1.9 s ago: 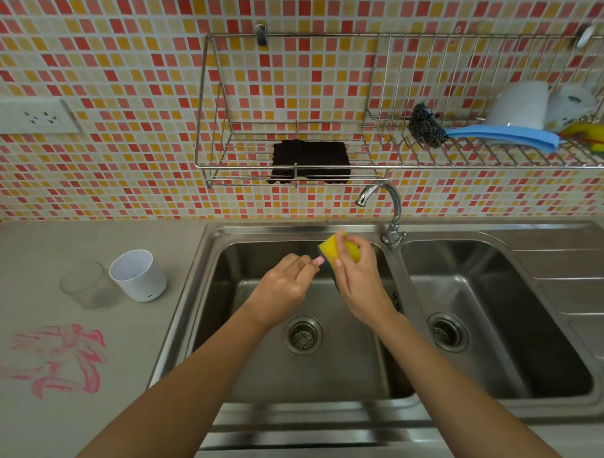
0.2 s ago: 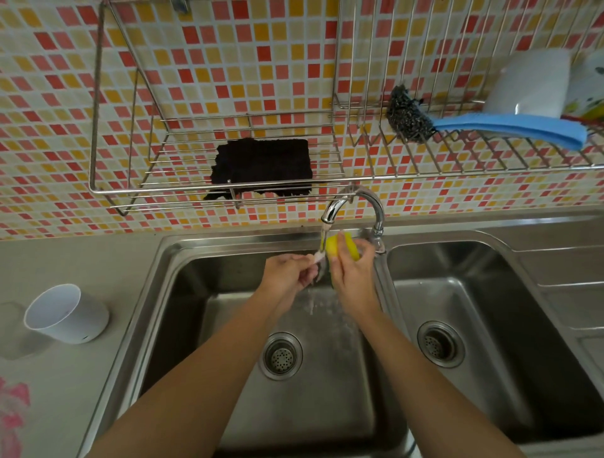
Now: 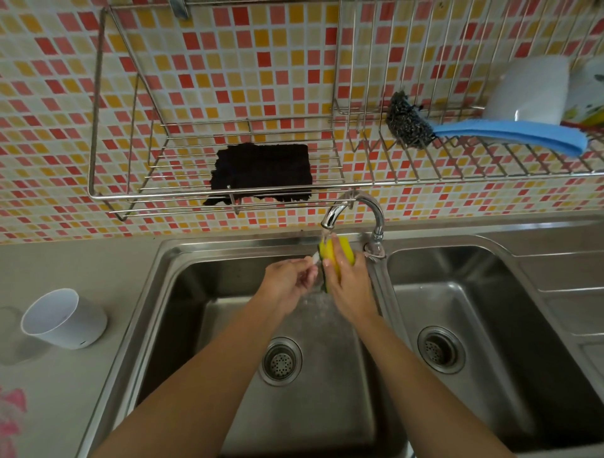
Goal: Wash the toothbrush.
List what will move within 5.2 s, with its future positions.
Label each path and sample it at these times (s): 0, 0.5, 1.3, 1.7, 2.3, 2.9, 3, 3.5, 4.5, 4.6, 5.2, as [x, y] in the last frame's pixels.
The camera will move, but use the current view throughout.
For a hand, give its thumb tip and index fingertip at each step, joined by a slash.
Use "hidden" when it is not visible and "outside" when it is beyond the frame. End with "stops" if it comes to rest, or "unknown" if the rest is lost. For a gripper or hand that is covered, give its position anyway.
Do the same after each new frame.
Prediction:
yellow and green sponge: [336, 251] [337, 255] [344, 246] [332, 252] [348, 251] [334, 249] [345, 248] [341, 247] [349, 273] [332, 281] [307, 280]
small white toothbrush stick: [315, 258] [321, 245] [324, 260] [315, 261] [325, 257] [324, 254] [323, 254] [322, 256] [300, 282] [290, 289] [242, 301]
left hand: [313, 260]/[317, 263] [312, 256]/[319, 258] [321, 263]/[324, 266] [318, 269]/[313, 266] [314, 253]/[312, 253] [312, 251]/[321, 256] [315, 252]/[323, 257] [311, 252]/[321, 258] [297, 270]/[292, 272] [290, 274]/[284, 277] [244, 287]/[240, 289]
right hand: [329, 257]/[337, 230] [335, 261]/[340, 232] [338, 254]/[346, 223] [336, 251]/[338, 223] [341, 254]/[346, 228] [334, 254]/[339, 225] [338, 250]/[342, 222] [331, 254]/[348, 225] [331, 287]/[339, 256] [318, 288]/[321, 278] [297, 289]/[301, 301]

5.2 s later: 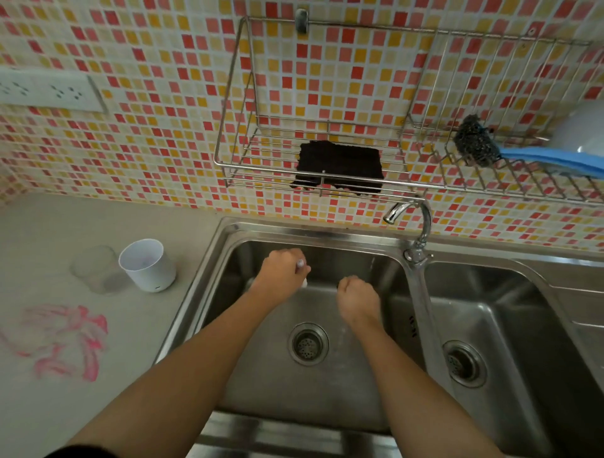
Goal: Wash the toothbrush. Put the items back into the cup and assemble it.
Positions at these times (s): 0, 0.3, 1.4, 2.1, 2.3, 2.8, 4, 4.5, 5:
yellow and green sponge: [355, 270] [346, 264] [257, 150] [264, 152] stops
small white toothbrush stick: [303, 274] [273, 264] [152, 226] [133, 251] [137, 253] [146, 252] hidden hidden hidden
white plastic cup cover: [147, 265] [147, 265] [147, 265] [145, 264] [143, 262] [150, 263] [132, 247] [106, 259] [100, 261]
clear plastic cup: [97, 269] [97, 269] [97, 269] [97, 269] [97, 269] [97, 269] [142, 280] [137, 290] [137, 296]
left hand: [307, 262]/[302, 264] [267, 251]/[265, 255] [139, 214]/[142, 218] [129, 238]/[134, 242] [133, 241]/[140, 244] [141, 251]/[148, 253] [126, 300]/[130, 262] [123, 300]/[128, 266] [105, 299]/[125, 273]
right hand: [347, 275]/[346, 287] [330, 254]/[341, 237] [220, 142]/[224, 131] [118, 289]/[165, 253] [117, 284]/[158, 250] [127, 286]/[162, 251] [155, 263]/[125, 226] [133, 266]/[92, 234] [113, 276]/[87, 232]

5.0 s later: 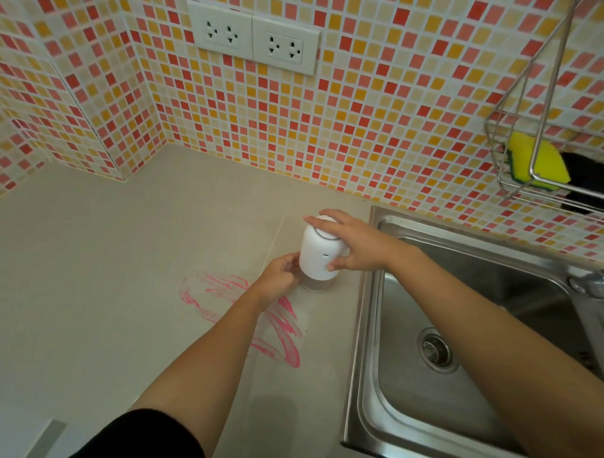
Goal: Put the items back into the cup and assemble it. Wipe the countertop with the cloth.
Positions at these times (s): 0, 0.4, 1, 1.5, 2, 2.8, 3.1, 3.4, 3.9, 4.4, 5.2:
white plastic cup cover: [321, 249] [318, 261] stops
black cloth: [585, 182] [585, 182] [585, 182] [585, 182] [568, 190] [597, 125] outside [419, 233] [240, 351] [151, 349] [231, 281]
left hand: [298, 284]/[313, 258] [297, 284]/[317, 259] [341, 195]/[357, 160] outside outside outside outside [471, 245]/[487, 228] [254, 406]/[256, 336] [177, 353]/[178, 338] [256, 283]/[261, 266]
right hand: [328, 266]/[306, 215] [325, 280]/[303, 234] [440, 203]/[430, 182] outside outside outside outside [510, 289]/[513, 258] [341, 349]/[352, 322] [342, 340]/[356, 310] [342, 338]/[355, 307]

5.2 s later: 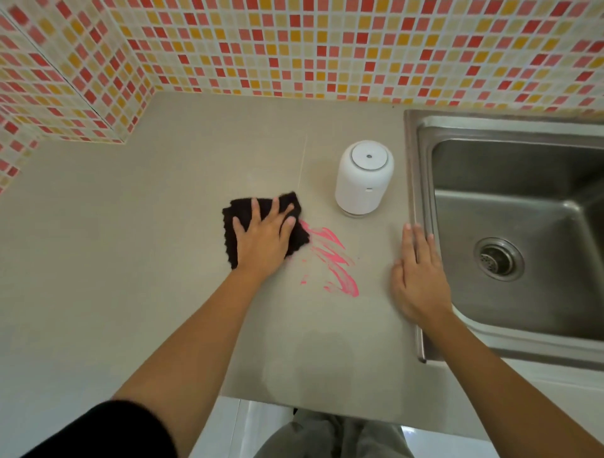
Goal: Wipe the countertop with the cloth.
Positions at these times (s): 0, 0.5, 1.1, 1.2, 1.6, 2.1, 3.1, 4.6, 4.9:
white plastic cup cover: [364, 178] [364, 178] [364, 178] [364, 178] [364, 178] [364, 178] [364, 178] [417, 131] [406, 137]
black cloth: [263, 229] [297, 252] [293, 263] [322, 271] [330, 283] [314, 305] [256, 347] [323, 223] [263, 218]
left hand: [292, 221]/[293, 203] [307, 237]/[302, 223] [329, 258]/[331, 239] [360, 280]/[363, 262] [368, 295]/[375, 277] [345, 316]/[348, 283] [268, 346]/[274, 313] [351, 229]/[353, 220] [291, 212]/[291, 202]
right hand: [400, 261]/[407, 227] [401, 262]/[409, 230] [407, 262]/[414, 227] [408, 261]/[416, 226] [408, 261]/[414, 226] [407, 262]/[413, 227] [401, 261]/[414, 227] [374, 186]/[388, 142] [373, 191]/[394, 140]

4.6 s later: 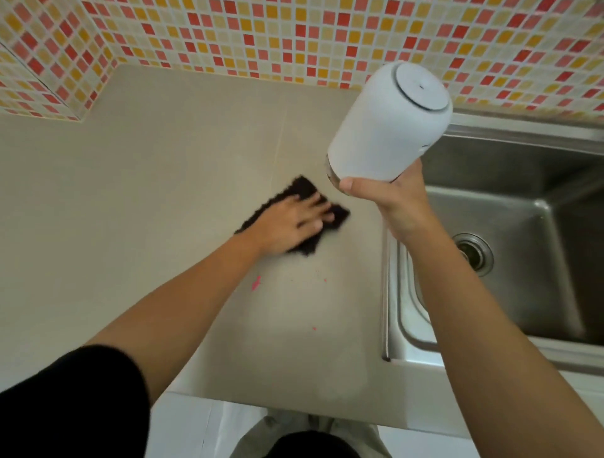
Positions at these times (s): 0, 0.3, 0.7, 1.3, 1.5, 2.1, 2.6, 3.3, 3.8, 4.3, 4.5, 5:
white plastic cup cover: [389, 126] [380, 131] [360, 120] [334, 112] [333, 118] [320, 129] [348, 139] [345, 158] [332, 170] [335, 175] stops
black cloth: [295, 215] [232, 209] [294, 247] [210, 326] [263, 280] [189, 251] [212, 290] [184, 218] [190, 234] [212, 296] [259, 260] [206, 329]
left hand: [322, 223]/[327, 213] [261, 204]/[262, 192] [313, 244]/[317, 237] [230, 327]/[248, 322] [299, 301]/[303, 292] [230, 250]/[238, 239] [236, 303]/[248, 293] [224, 211]/[223, 194] [217, 237]/[221, 220] [238, 299]/[250, 282] [299, 276]/[301, 260] [230, 348]/[248, 326]
right hand: [341, 183]/[360, 135] [341, 189]/[368, 133] [320, 182]/[358, 128] [297, 180]/[340, 119] [295, 182]/[339, 123] [288, 186]/[330, 132] [312, 192]/[353, 141] [316, 196]/[355, 156] [306, 201]/[345, 166] [374, 229]/[386, 199] [377, 233]/[383, 204] [377, 245]/[385, 215]

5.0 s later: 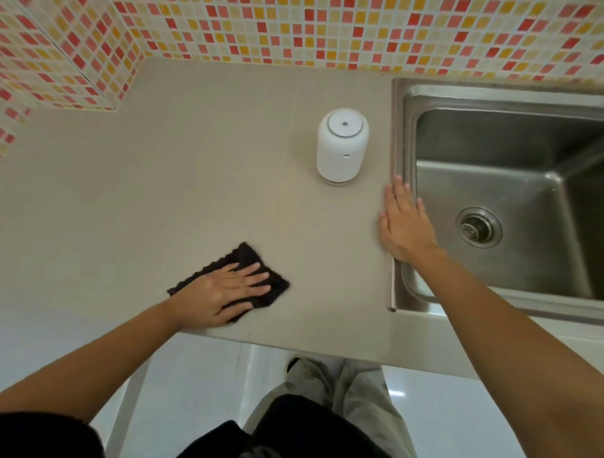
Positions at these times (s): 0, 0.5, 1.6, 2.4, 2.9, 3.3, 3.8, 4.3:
black cloth: [232, 283] [404, 210] outside outside outside outside outside outside
left hand: [253, 299]/[268, 283] [418, 223]/[406, 196] outside outside outside outside outside outside
right hand: [384, 211]/[392, 183] [484, 200]/[474, 209] outside unknown

